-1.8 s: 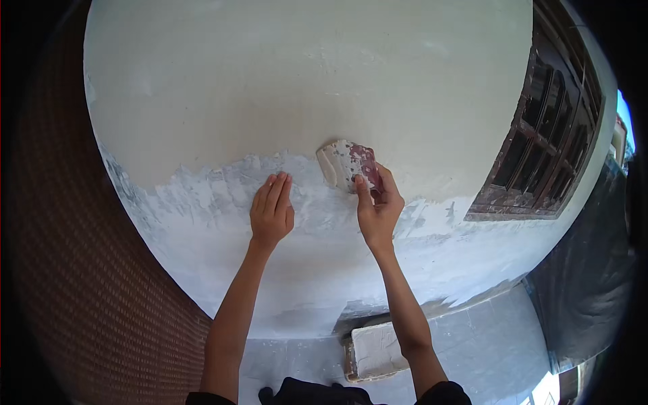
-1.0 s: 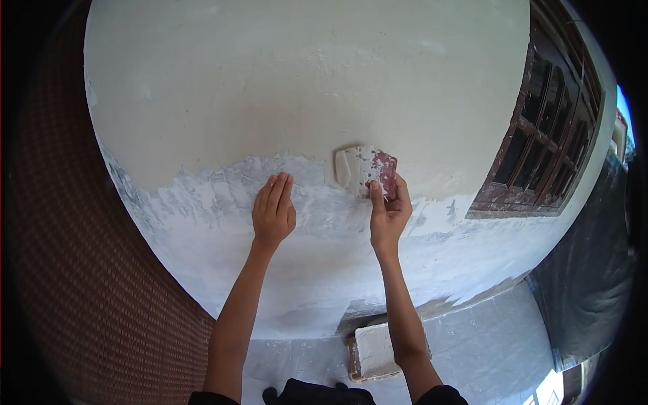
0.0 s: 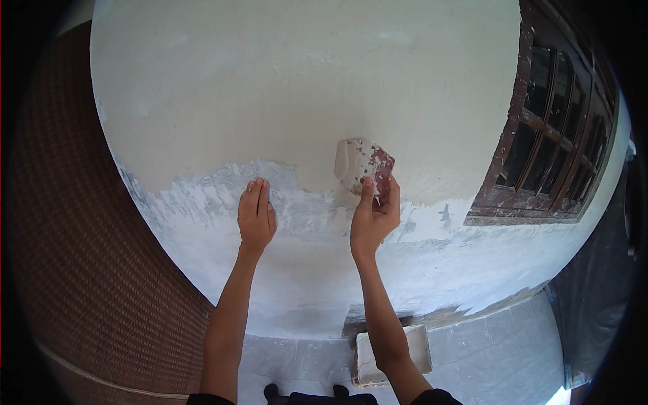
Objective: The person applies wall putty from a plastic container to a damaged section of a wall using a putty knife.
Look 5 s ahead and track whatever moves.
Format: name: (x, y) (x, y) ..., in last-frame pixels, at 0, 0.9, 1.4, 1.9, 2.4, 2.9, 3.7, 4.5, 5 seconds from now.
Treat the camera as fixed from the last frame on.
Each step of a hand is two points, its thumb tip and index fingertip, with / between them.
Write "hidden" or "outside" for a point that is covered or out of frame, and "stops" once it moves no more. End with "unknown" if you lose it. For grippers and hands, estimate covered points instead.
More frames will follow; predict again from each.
red putty scraper: (363, 167) (442, 318) (429, 367) (412, 367) (403, 366) (403, 371) (399, 373) (398, 368) (408, 320)
left hand: (264, 203)/(265, 183) (292, 262)/(288, 235) (330, 373)/(326, 357) (365, 398)/(353, 386) (377, 390)/(353, 377) (380, 389)/(354, 377) (379, 388)/(354, 378) (367, 391)/(348, 378) (339, 355)/(322, 339)
right hand: (369, 180)/(380, 173) (444, 332)/(454, 322) (432, 373)/(437, 367) (415, 370)/(419, 364) (410, 365)/(408, 360) (410, 370)/(407, 366) (406, 370)/(401, 367) (403, 365)/(400, 361) (422, 320)/(411, 311)

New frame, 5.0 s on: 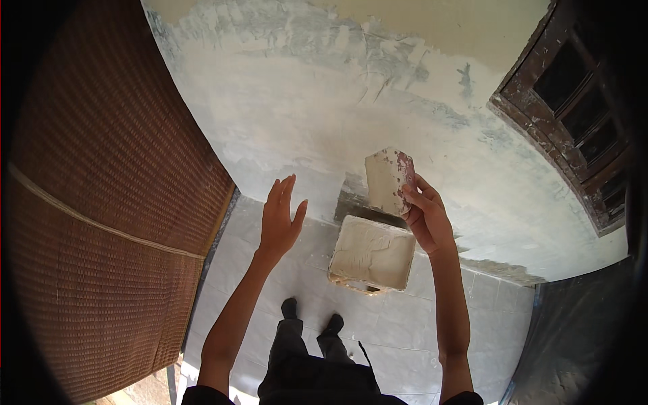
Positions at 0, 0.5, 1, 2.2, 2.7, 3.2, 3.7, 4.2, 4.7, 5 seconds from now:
red putty scraper: (390, 180) (342, 53) (313, 4) (294, 37) (297, 10) (295, 11) (292, 5) (289, 1) (297, 7) (287, 14)
left hand: (305, 204)/(293, 178) (245, 84)/(239, 59) (251, 31)/(253, 9) (251, 24)/(256, 8) unknown
right hand: (407, 185)/(398, 173) (356, 61)/(354, 54) (320, 17)/(322, 7) (296, 54)/(286, 42) (296, 28)/(288, 16) (296, 29)/(286, 19) (292, 24)/(282, 12) (291, 22)/(282, 9) (300, 27)/(289, 14) (291, 34)/(280, 21)

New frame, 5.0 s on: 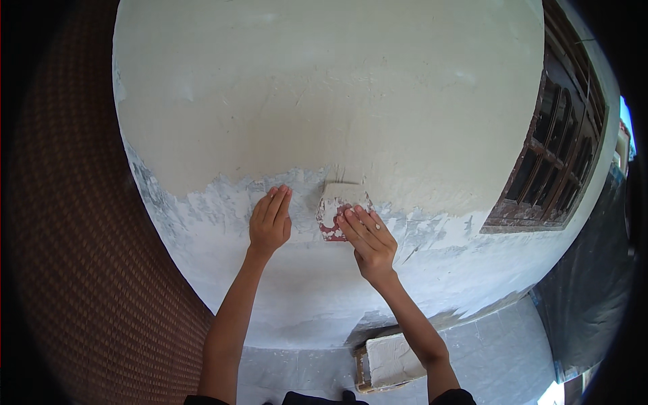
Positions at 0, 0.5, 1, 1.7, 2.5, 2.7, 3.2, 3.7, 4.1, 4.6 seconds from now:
red putty scraper: (343, 210) (343, 197) (341, 212) (333, 213) (345, 195) (346, 230) (346, 227) (336, 235) (346, 195) (345, 193)
right hand: (351, 233)/(340, 220) (345, 218)/(337, 208) (344, 231)/(335, 220) (338, 224)/(330, 215) (352, 218)/(344, 207) (352, 243)/(344, 233) (350, 241)/(343, 232) (349, 247)/(341, 236) (363, 204)/(367, 187) (362, 199)/(368, 182)

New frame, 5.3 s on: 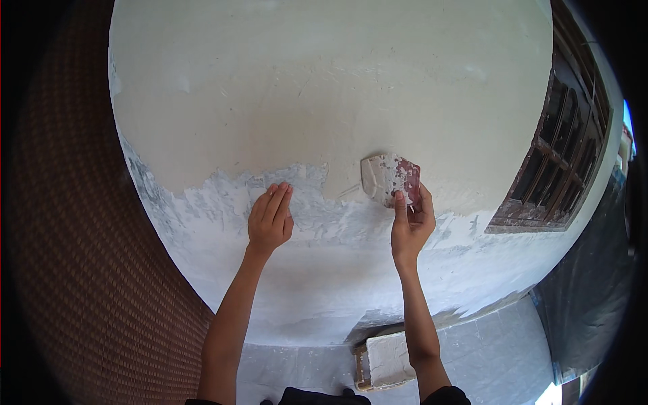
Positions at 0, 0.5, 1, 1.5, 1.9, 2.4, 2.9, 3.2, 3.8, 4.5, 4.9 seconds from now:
red putty scraper: (390, 180) (370, 185) (352, 186) (370, 169) (372, 174) (386, 179) (398, 183) (385, 184) (395, 192) stops
right hand: (395, 193)/(403, 180) (383, 193)/(390, 180) (372, 188)/(372, 169) (386, 175)/(386, 157) (387, 182)/(393, 166) (391, 192)/(401, 180) (399, 196)/(411, 185) (390, 199)/(401, 189) (400, 205)/(412, 195) (397, 197)/(408, 187) (400, 199)/(410, 188)

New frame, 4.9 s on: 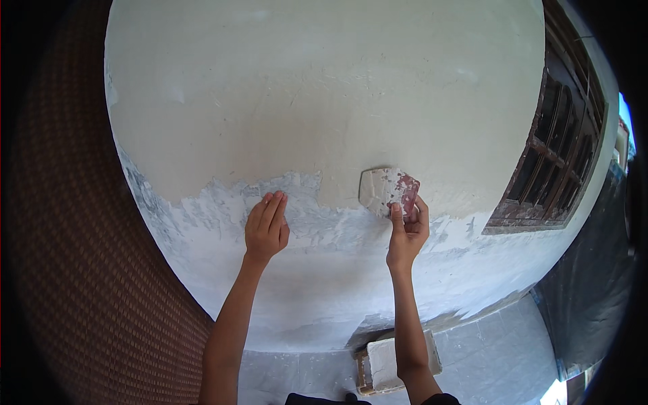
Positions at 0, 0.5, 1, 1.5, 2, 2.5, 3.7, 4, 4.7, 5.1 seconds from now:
red putty scraper: (389, 192) (362, 190) (391, 184) (399, 187) (383, 188) (383, 186) (396, 187) (391, 187) (406, 184) (366, 186)
right hand: (395, 204)/(406, 192) (376, 200)/(383, 189) (399, 194)/(406, 184) (405, 196)/(412, 186) (397, 199)/(404, 188) (398, 198)/(406, 186) (406, 198)/(414, 187) (404, 198)/(412, 187) (415, 194)/(422, 184) (381, 197)/(389, 183)

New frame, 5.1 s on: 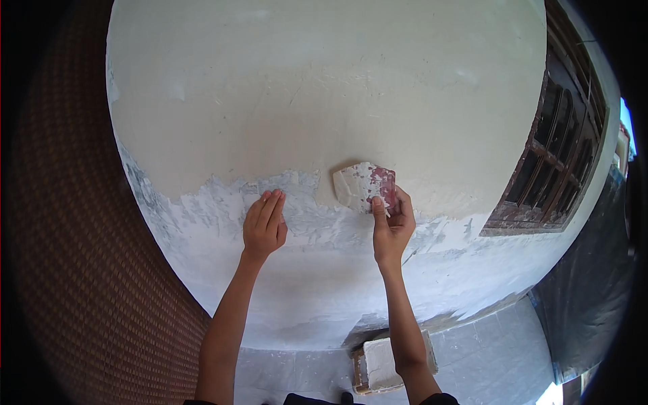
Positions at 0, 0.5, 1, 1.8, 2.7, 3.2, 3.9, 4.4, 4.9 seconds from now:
red putty scraper: (364, 187) (434, 194) (358, 187) (353, 195) (350, 198) (363, 186) (361, 191) (393, 182) (371, 186)
right hand: (380, 198)/(388, 185) (438, 207)/(446, 199) (373, 200)/(381, 188) (372, 203)/(377, 188) (367, 206)/(373, 192) (378, 193)/(383, 179) (378, 200)/(384, 185) (401, 194)/(408, 182) (385, 195)/(391, 182)

